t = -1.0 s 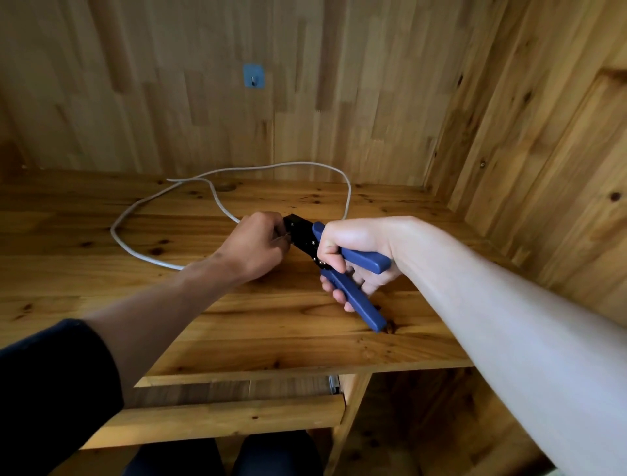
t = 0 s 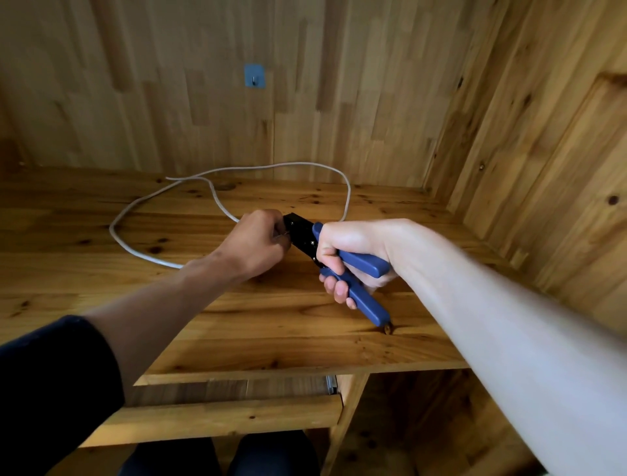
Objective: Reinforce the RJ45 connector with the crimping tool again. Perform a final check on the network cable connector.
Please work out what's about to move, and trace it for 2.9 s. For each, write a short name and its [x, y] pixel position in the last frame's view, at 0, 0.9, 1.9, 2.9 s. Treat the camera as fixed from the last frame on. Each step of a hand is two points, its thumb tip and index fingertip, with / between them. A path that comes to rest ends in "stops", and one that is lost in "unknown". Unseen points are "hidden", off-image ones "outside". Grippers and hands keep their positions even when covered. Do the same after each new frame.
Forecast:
blue-handled crimping tool: [331, 265] [368, 254] [373, 256] [373, 256]
white network cable with RJ45 connector: [285, 234] [287, 242] [287, 253] [287, 256]
left hand: [283, 240]/[285, 242] [288, 246]/[288, 249] [286, 260]/[283, 271] [282, 260]/[284, 266]
right hand: [340, 275]/[328, 277] [349, 254]/[363, 253] [284, 258]/[283, 265] [292, 257]/[289, 258]

